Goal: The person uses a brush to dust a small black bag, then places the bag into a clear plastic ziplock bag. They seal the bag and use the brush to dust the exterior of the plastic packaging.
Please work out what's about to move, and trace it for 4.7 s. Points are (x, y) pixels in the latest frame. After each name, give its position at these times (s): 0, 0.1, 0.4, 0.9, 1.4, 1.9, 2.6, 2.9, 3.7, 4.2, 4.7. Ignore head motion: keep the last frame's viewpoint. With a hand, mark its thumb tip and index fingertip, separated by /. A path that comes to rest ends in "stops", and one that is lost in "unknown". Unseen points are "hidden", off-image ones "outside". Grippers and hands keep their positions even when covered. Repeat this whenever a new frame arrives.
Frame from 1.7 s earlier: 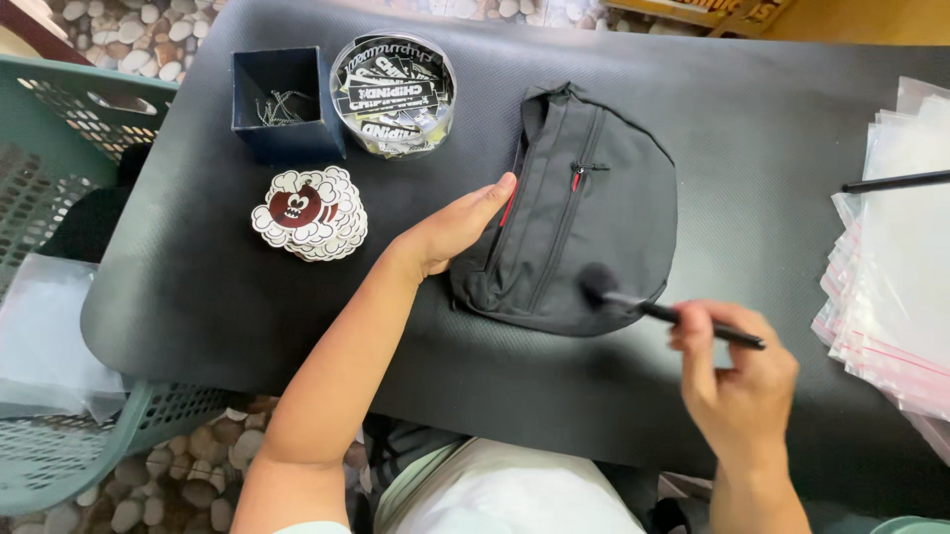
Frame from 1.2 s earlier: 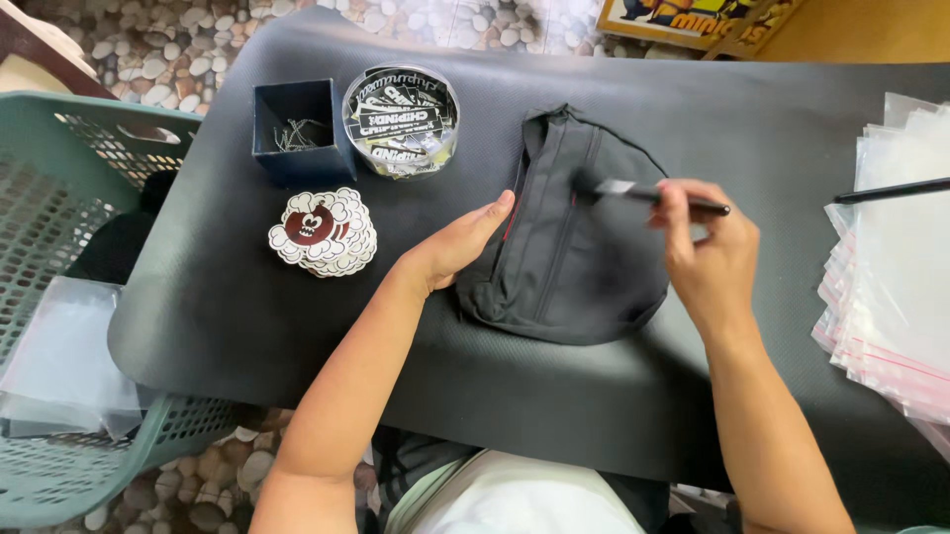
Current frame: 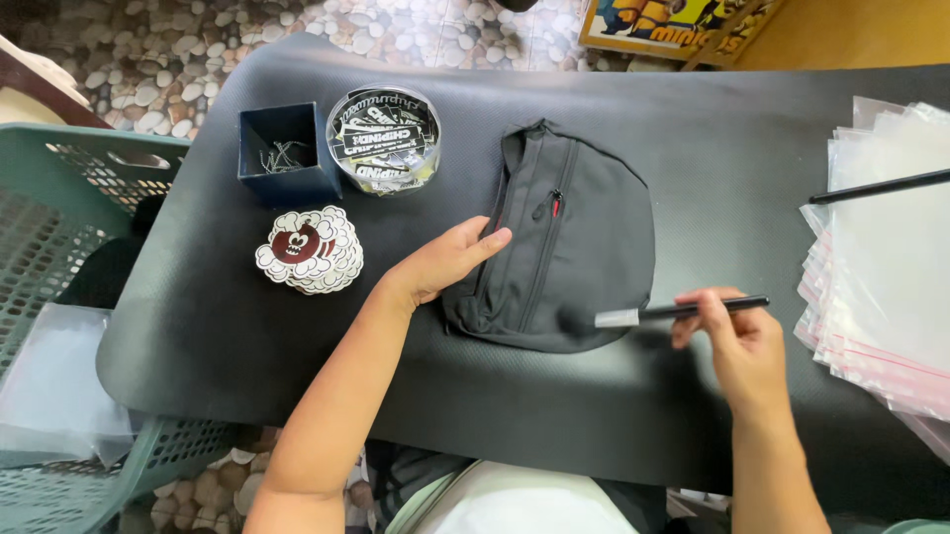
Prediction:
small black zippered bag: (557, 242) (555, 243) (559, 241) (607, 125) (602, 229) (595, 235) (584, 236) (592, 232) stops
black makeup brush: (665, 313) (701, 285) (744, 278) (748, 283) (767, 294) (637, 260) (663, 216) (730, 292) (607, 199) (582, 241) (680, 258)
left hand: (507, 232)/(502, 227) (507, 233)/(491, 221) (509, 253)/(498, 213) (565, 225)/(601, 185) (577, 306)/(561, 256) (539, 339)/(509, 283) (536, 336)/(514, 294) stops
right hand: (708, 291)/(678, 309) (739, 291)/(721, 292) (754, 315)/(750, 291) (762, 315)/(756, 294) (783, 323)/(787, 318) (643, 260)/(640, 254) (680, 206)/(663, 211) (766, 281)/(742, 285) (611, 192)/(606, 190) (592, 227)/(579, 229) (700, 259)/(690, 257)

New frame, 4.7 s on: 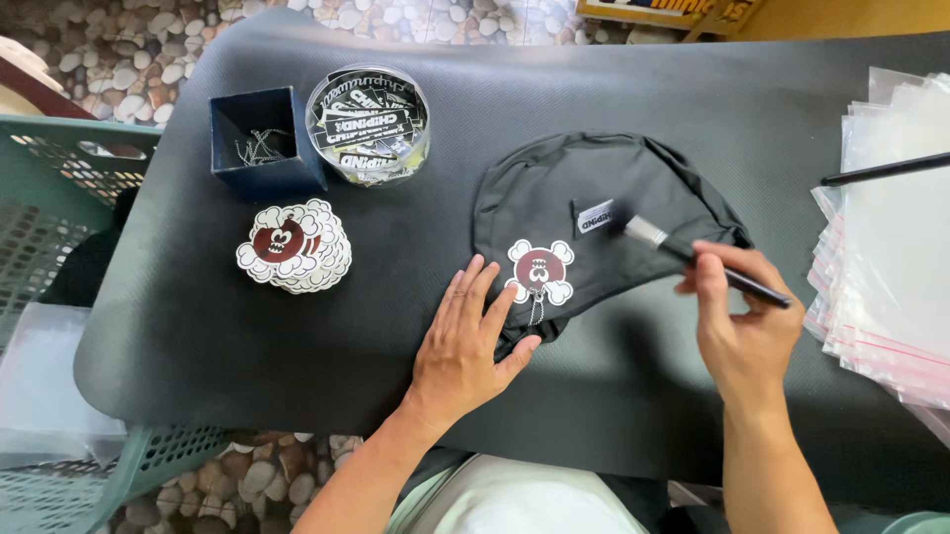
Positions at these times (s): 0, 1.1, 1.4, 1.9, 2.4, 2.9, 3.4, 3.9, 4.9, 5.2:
small black zippered bag: (594, 223) (591, 223) (593, 225) (601, 224) (607, 223) (602, 227) (593, 225) (608, 283) stops
black makeup brush: (690, 255) (622, 172) (684, 242) (827, 267) (733, 262) (803, 252) stops
left hand: (537, 336)/(513, 288) (536, 337)/(510, 286) (538, 336)/(514, 286) (536, 337)/(514, 286) (541, 339)/(506, 283) (528, 338)/(493, 278) (465, 292)/(435, 240) (523, 214)/(498, 173) (526, 175)/(516, 159) (522, 174)/(514, 157)
right hand: (711, 254)/(699, 251) (617, 177)/(606, 166) (704, 239)/(690, 236) (825, 282)/(824, 266) (726, 286)/(721, 263) (770, 279)/(796, 263) (701, 291)/(708, 257) (579, 444)/(576, 398) (620, 413)/(620, 367) (874, 357)/(907, 334)

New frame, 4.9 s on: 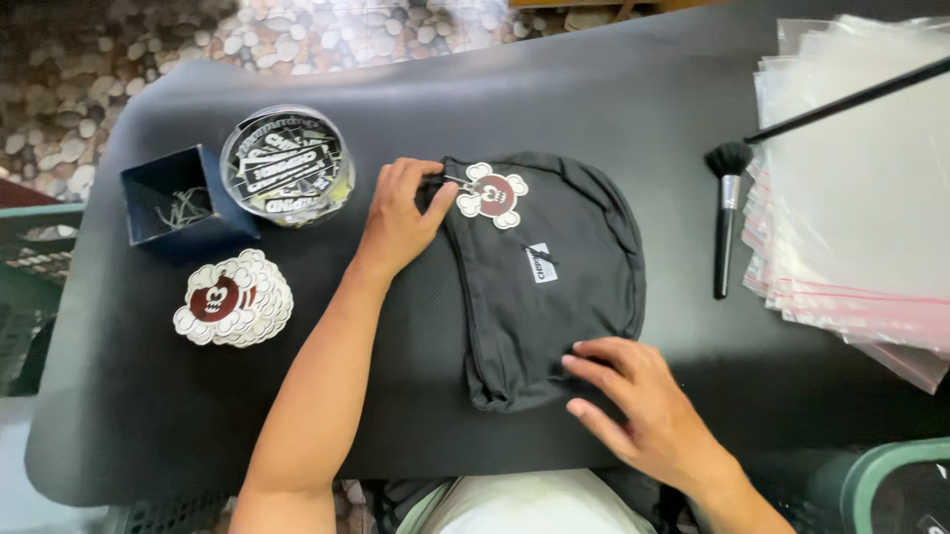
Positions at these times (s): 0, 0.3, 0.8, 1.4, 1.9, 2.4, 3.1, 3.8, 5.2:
clear plastic ziplock bag: (868, 185) (868, 185) (926, 185) (939, 183) (921, 215) outside (534, 172) (525, 189) (500, 158)
left hand: (451, 188)/(440, 174) (448, 188)/(438, 171) (446, 189)/(437, 174) (448, 187)/(438, 173) (447, 190)/(438, 173) (467, 213)/(444, 170) (464, 211)/(452, 174) (452, 202)/(443, 180) (490, 210)/(485, 205)
right hand: (573, 407)/(566, 361) (812, 305)/(838, 277) (844, 297)/(844, 286) (942, 271)/(928, 238) (909, 261)/(897, 259) outside (482, 282)/(491, 273) (497, 302)/(482, 276) (598, 236)/(654, 194)

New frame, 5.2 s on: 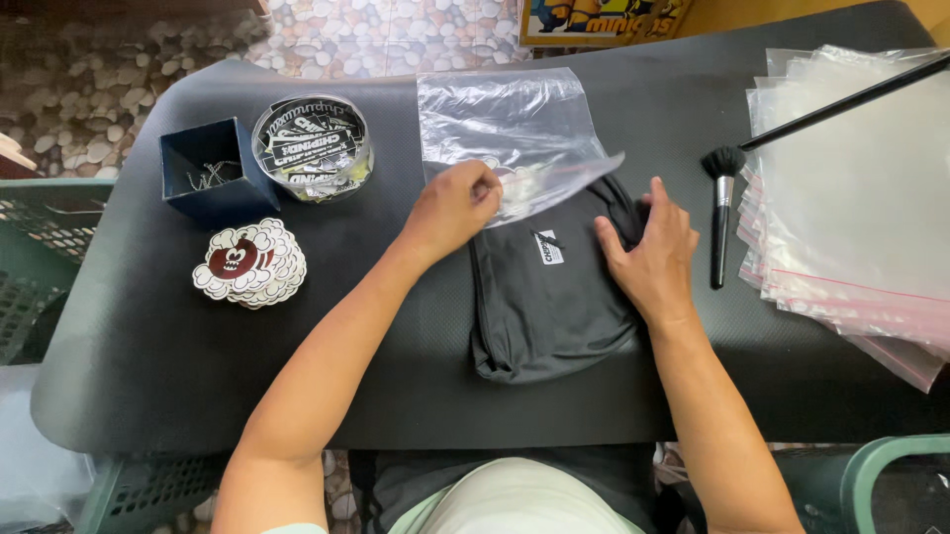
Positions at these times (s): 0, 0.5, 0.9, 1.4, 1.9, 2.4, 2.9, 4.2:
small black zippered bag: (557, 267) (558, 282) (573, 313) (605, 332) (614, 334) (617, 341) (616, 344) (538, 256)
left hand: (500, 196)/(495, 191) (497, 163)/(491, 157) (502, 189)/(497, 185) (498, 193)/(506, 197) (512, 189)/(504, 204) (506, 212)/(509, 215) (487, 173)/(488, 171) (526, 207)/(516, 207)
right hand: (601, 224)/(655, 185) (630, 250)/(636, 229) (646, 314)/(672, 269) (674, 342)/(699, 301) (681, 353)/(708, 312) (687, 363)/(711, 329) (686, 366)/(710, 334) (611, 279)/(616, 253)

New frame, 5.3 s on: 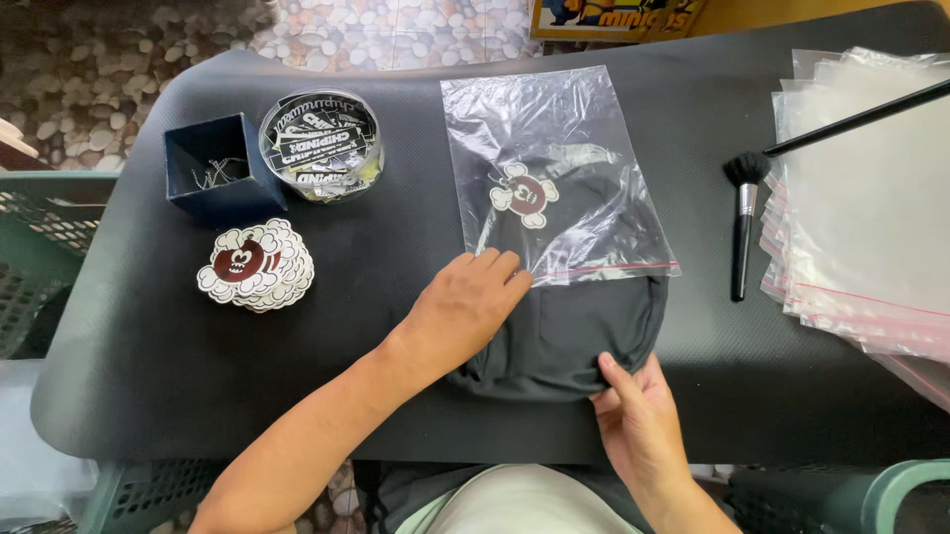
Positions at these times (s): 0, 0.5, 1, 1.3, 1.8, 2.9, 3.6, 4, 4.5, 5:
small black zippered bag: (564, 274) (554, 239) (556, 263) (557, 251) (554, 220) (524, 197) stops
clear plastic ziplock bag: (552, 178) (545, 172) (548, 194) (548, 187) (544, 179) (526, 197) (523, 202) (514, 205) (511, 197) (504, 197)
left hand: (476, 287)/(501, 300) (508, 278)/(508, 290) (492, 299)/(479, 307) (455, 296)/(475, 314) (487, 296)/(492, 298) (476, 307)/(482, 269) (461, 285)/(458, 293) (468, 301)/(454, 298) stops
right hand: (603, 357)/(612, 325) (617, 305)/(621, 289) (576, 347)/(590, 319) (585, 322)/(600, 291) (599, 280)/(602, 255) (586, 303)/(638, 272) (602, 306)/(576, 288) (502, 251)/(492, 234) (338, 136)/(337, 129) (346, 131)/(344, 129)

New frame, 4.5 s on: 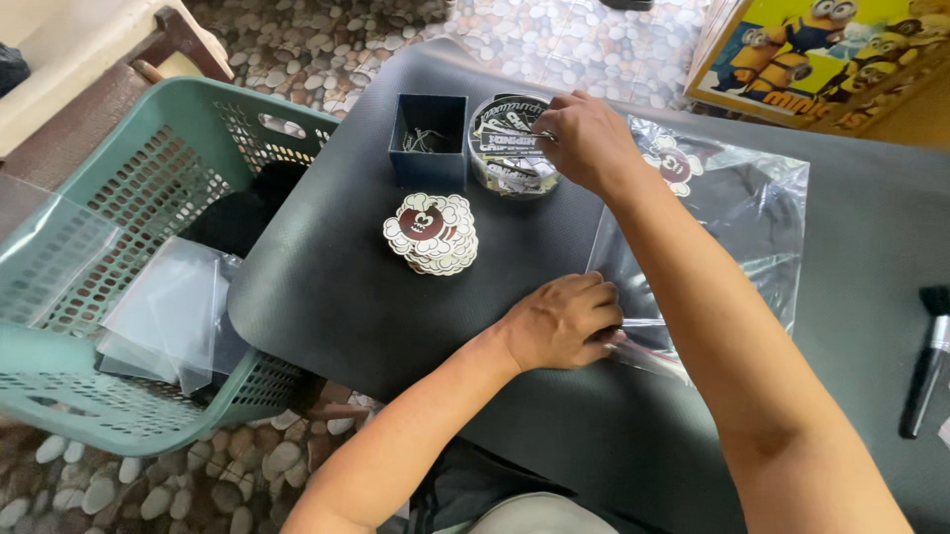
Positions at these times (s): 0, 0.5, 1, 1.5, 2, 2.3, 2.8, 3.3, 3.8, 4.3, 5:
small black zippered bag: (715, 245) (715, 245) (715, 245) (715, 245) (715, 245) (715, 245) (715, 245) (704, 259) (698, 271) (702, 294) (698, 316)
clear plastic ziplock bag: (710, 249) (701, 247) (703, 264) (723, 265) (721, 263) (720, 261) (709, 264) (705, 266) (699, 275) (702, 297) (699, 321)
black rectangular logo sticker: hidden hidden (597, 98) (675, 365) (692, 322) (701, 299) (715, 263) (711, 266) (706, 276) (711, 292) (706, 312)
left hand: (622, 332)/(612, 326) (619, 333)/(607, 321) (628, 331)/(614, 323) (658, 294)/(644, 297) (653, 320)/(642, 316) (638, 329)/(642, 323) (582, 337)/(591, 338) (599, 327)/(583, 293) (589, 360)/(594, 326) (597, 395)/(614, 365) (678, 397)/(677, 367)
right hand: (536, 140)/(536, 134) (538, 137)/(538, 134) (625, 138)/(619, 134) (678, 386)/(665, 363) (666, 329)/(690, 295) (668, 323)/(705, 287) (749, 409)/(756, 392) (780, 402)/(802, 386) (798, 415)/(808, 389) (825, 413)/(834, 393) (872, 400)/(897, 380)

